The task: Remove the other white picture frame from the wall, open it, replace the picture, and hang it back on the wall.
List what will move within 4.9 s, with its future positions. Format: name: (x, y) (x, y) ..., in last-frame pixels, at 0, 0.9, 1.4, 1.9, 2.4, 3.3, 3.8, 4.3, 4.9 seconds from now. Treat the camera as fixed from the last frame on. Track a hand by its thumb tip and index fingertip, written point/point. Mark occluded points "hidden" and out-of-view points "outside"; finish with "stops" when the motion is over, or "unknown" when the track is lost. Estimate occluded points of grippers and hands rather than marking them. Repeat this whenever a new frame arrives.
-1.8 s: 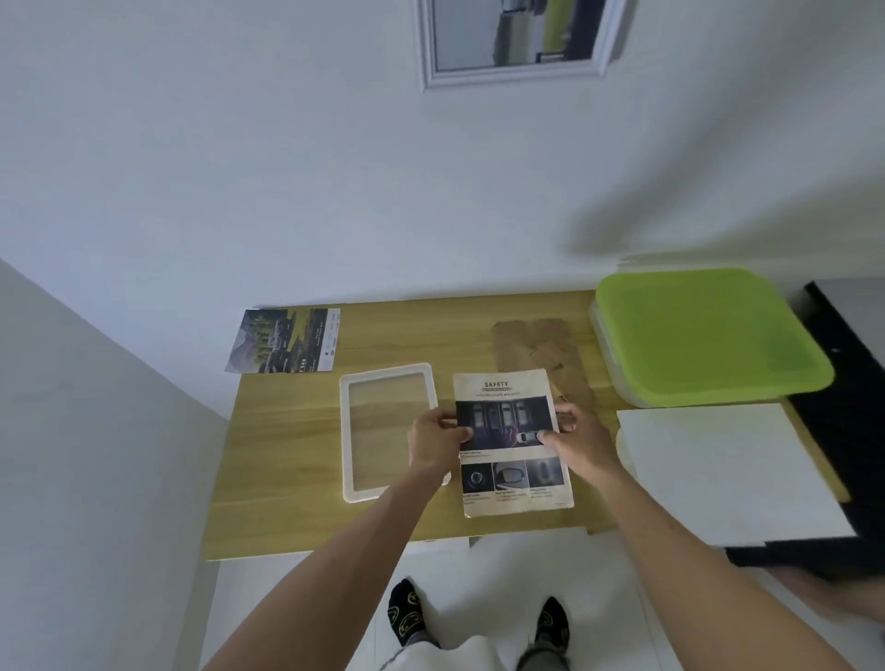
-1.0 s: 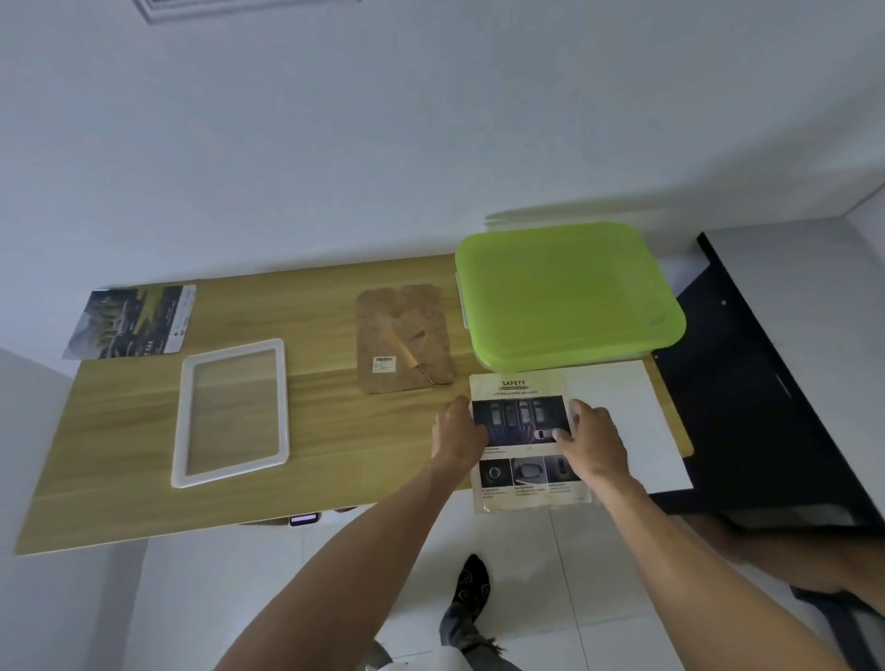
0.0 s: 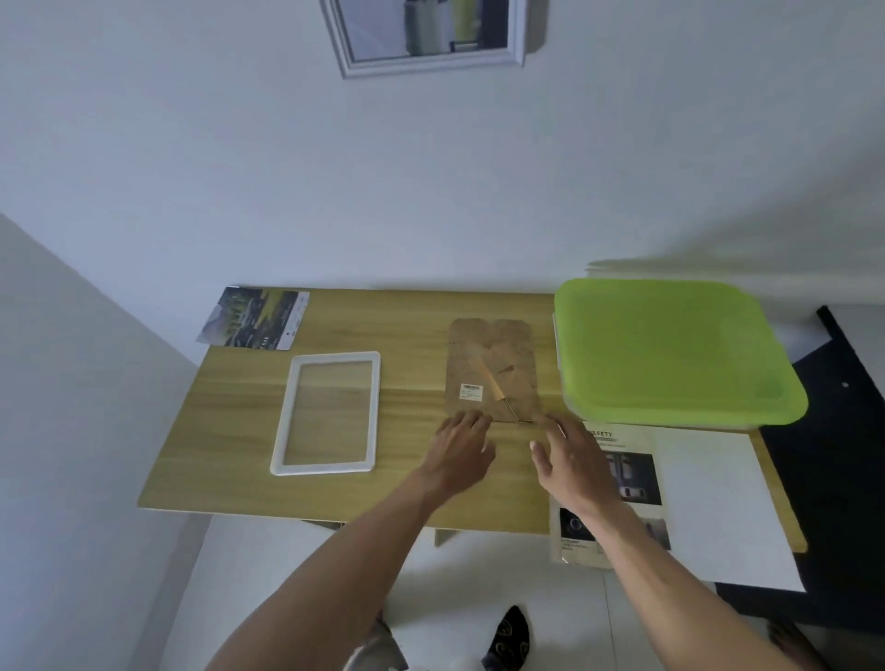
truck landscape picture: (254, 318) (254, 318) (252, 317) (232, 299) (295, 326) (329, 415) stops
left hand: (491, 442)/(486, 419) (221, 338)/(202, 321) (195, 335)/(194, 318) (198, 286)/(184, 280) (251, 333)/(255, 318) (290, 423)/(288, 402) (293, 421)/(290, 398) (297, 421)/(295, 394) (301, 414)/(292, 383)
right hand: (540, 451)/(543, 427) (257, 341)/(267, 318) (250, 353)/(264, 329) (253, 319)/(243, 304) (323, 317)/(317, 325) (357, 417)/(369, 389) (364, 407)/(369, 383) (370, 407)/(378, 384) (387, 400)/(396, 373)

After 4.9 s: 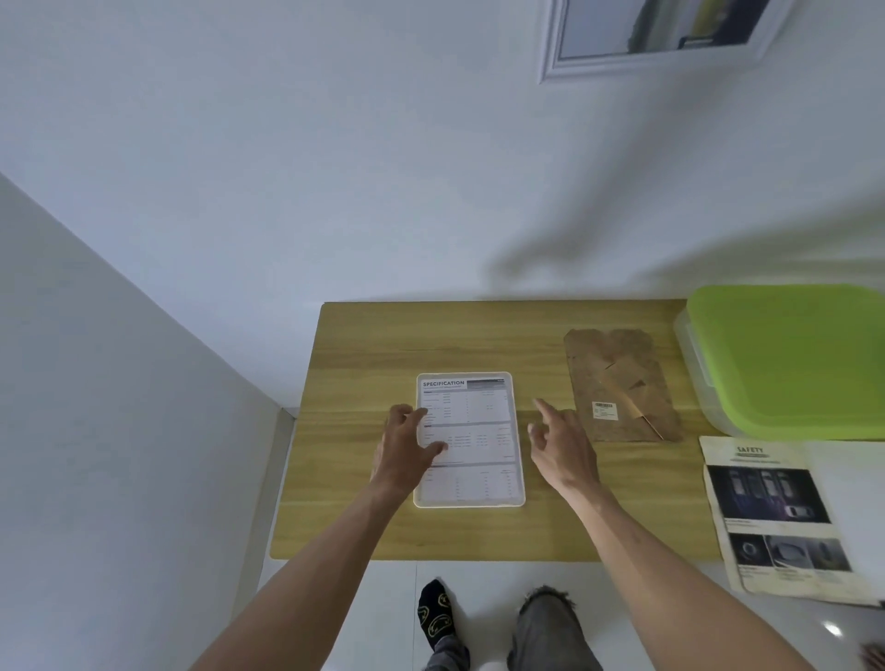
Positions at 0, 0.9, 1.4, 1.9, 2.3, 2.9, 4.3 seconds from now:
brown backing board: (621, 385) (613, 393) (521, 393) (467, 431) (471, 436) (472, 444) (473, 448)
left hand: (443, 446)/(423, 411) (593, 414)/(566, 401) (484, 423)/(478, 404) (424, 465)/(415, 445) (428, 476)/(420, 455) (434, 465)/(423, 476) (457, 439)/(448, 421)
right hand: (536, 426)/(537, 396) (650, 405)/(654, 397) (563, 432)/(569, 393) (507, 472)/(518, 432) (516, 479)/(524, 444) (512, 481)/(523, 450) (509, 448)/(503, 426)

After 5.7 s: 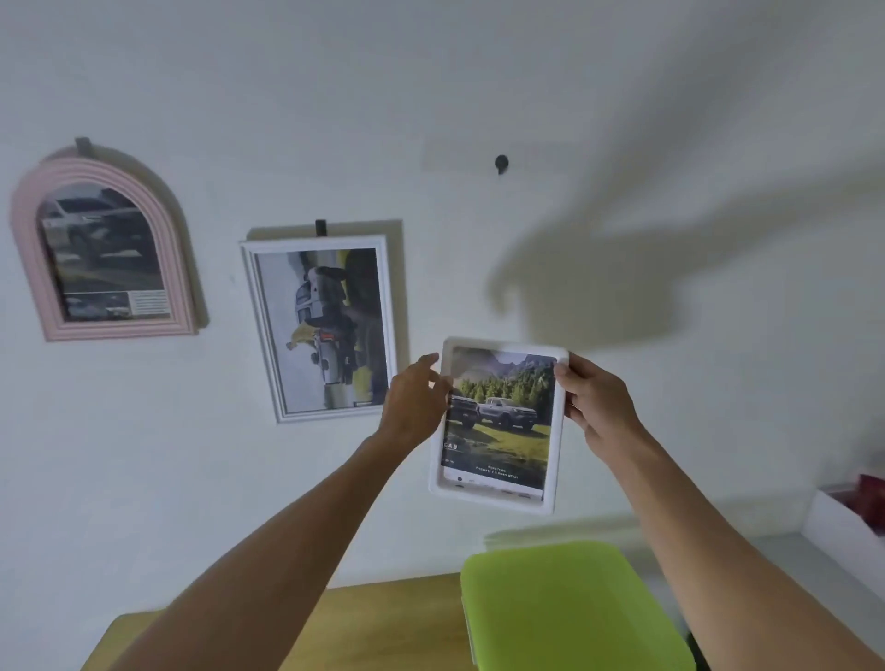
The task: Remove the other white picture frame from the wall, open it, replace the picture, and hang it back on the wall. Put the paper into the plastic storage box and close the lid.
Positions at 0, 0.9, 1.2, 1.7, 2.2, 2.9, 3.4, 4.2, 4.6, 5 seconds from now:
truck landscape picture: (498, 422) (494, 244) (491, 246) (490, 247) (494, 244) (490, 252) hidden hidden hidden hidden
white rounded picture frame: (498, 425) (499, 241) (495, 243) (492, 245) (496, 243) (490, 254) hidden hidden hidden hidden
green plastic lid: (564, 616) (564, 616) (564, 616) (564, 616) (564, 616) (564, 616) (568, 623) (488, 605) (348, 648) outside
left hand: (447, 375)/(436, 350) (451, 209)/(453, 217) (452, 212)/(447, 196) (452, 212)/(438, 189) (467, 235)/(438, 221) (496, 525)/(474, 517) (505, 648)/(498, 651) (415, 653)/(393, 643) outside outside
right hand: (553, 368)/(550, 355) (547, 189)/(557, 166) (543, 193)/(551, 170) (544, 203)/(547, 187) (549, 224)/(561, 211) (603, 501)/(609, 495) (650, 615)/(673, 621) (567, 599)/(576, 602) (435, 635)/(457, 617) outside

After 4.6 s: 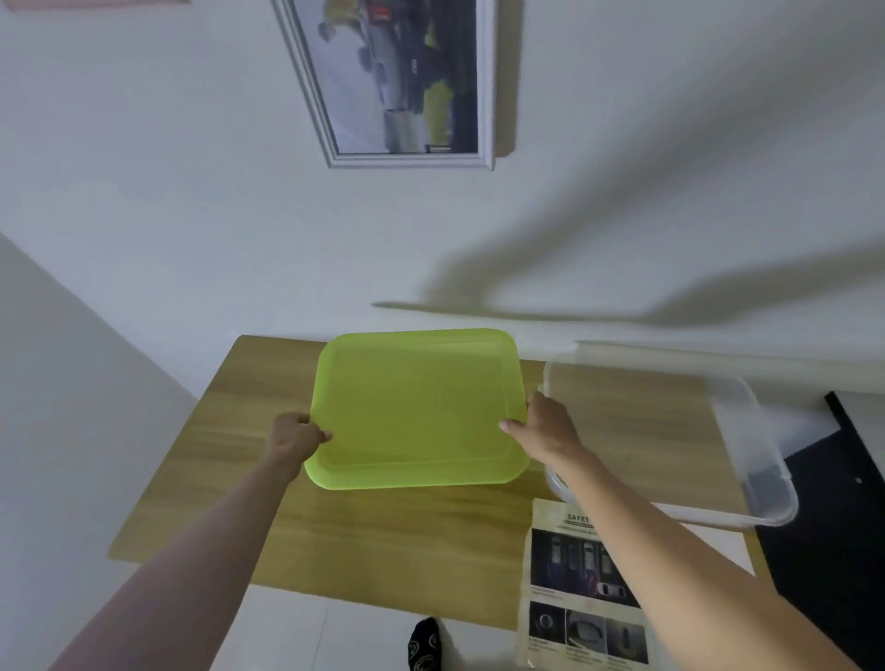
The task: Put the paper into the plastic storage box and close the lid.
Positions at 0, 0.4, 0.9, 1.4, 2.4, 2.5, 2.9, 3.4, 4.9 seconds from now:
cream safety brochure page: (588, 588) (588, 588) (588, 588) (588, 588) (584, 593) (583, 597) (577, 595) (640, 489) (596, 441)
green plastic lid: (418, 408) (401, 428) (403, 438) stops
white paper sheet: (712, 556) (712, 556) (712, 556) (712, 556) (701, 627) (701, 631) (699, 635) (770, 529) (690, 449)
left hand: (330, 439)/(317, 425) (318, 447)/(301, 432) (333, 441)/(312, 424) (550, 539)/(517, 522) (560, 598)/(543, 575) (553, 611)/(545, 578) (540, 617)/(527, 575) (601, 503)/(586, 464) (576, 400)/(551, 378)
right hand: (501, 422)/(529, 409) (476, 446)/(499, 446) (485, 449)/(502, 440) (698, 541)/(685, 533) (739, 646)/(761, 608) (744, 649)/(751, 614) (759, 661)/(771, 623) (846, 567)/(867, 530) (652, 412)/(664, 389)

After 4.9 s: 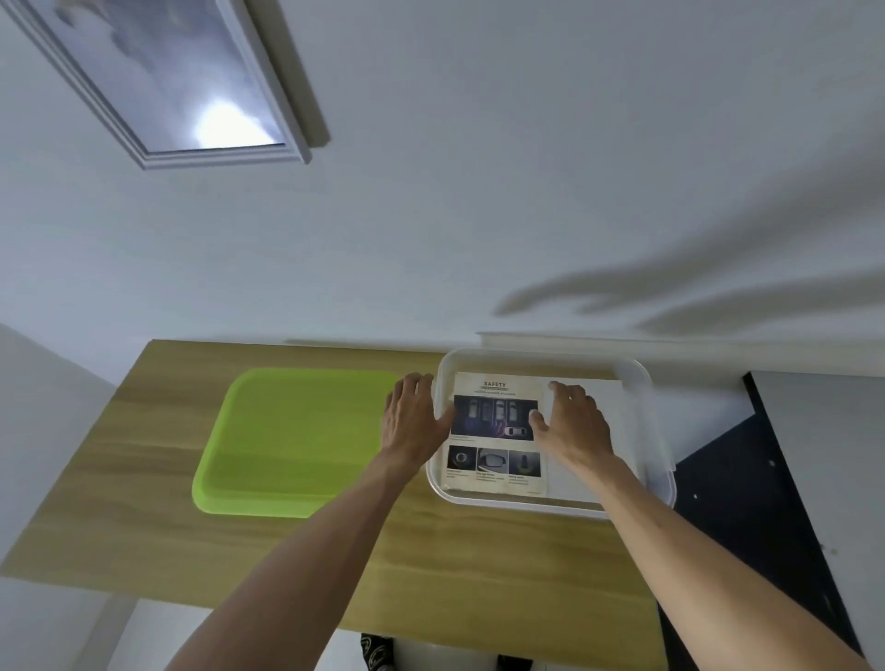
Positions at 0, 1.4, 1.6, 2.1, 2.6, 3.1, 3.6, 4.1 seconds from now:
green plastic lid: (304, 440) (351, 406) (443, 420) (539, 429) (548, 430) (545, 430) (547, 425) (546, 417)
left hand: (451, 402)/(430, 379) (264, 412)/(245, 412) (352, 418)/(329, 416) (454, 423)/(425, 422) (464, 425)/(436, 431) (463, 440)/(430, 436) (482, 424)/(449, 383) (480, 415)/(448, 377)
right hand: (532, 411)/(552, 384) (421, 414)/(441, 399) (519, 431)/(546, 415) (625, 442)/(654, 422) (631, 443)/(651, 430) (626, 446)/(657, 416) (580, 422)/(589, 382) (575, 410)/(588, 377)

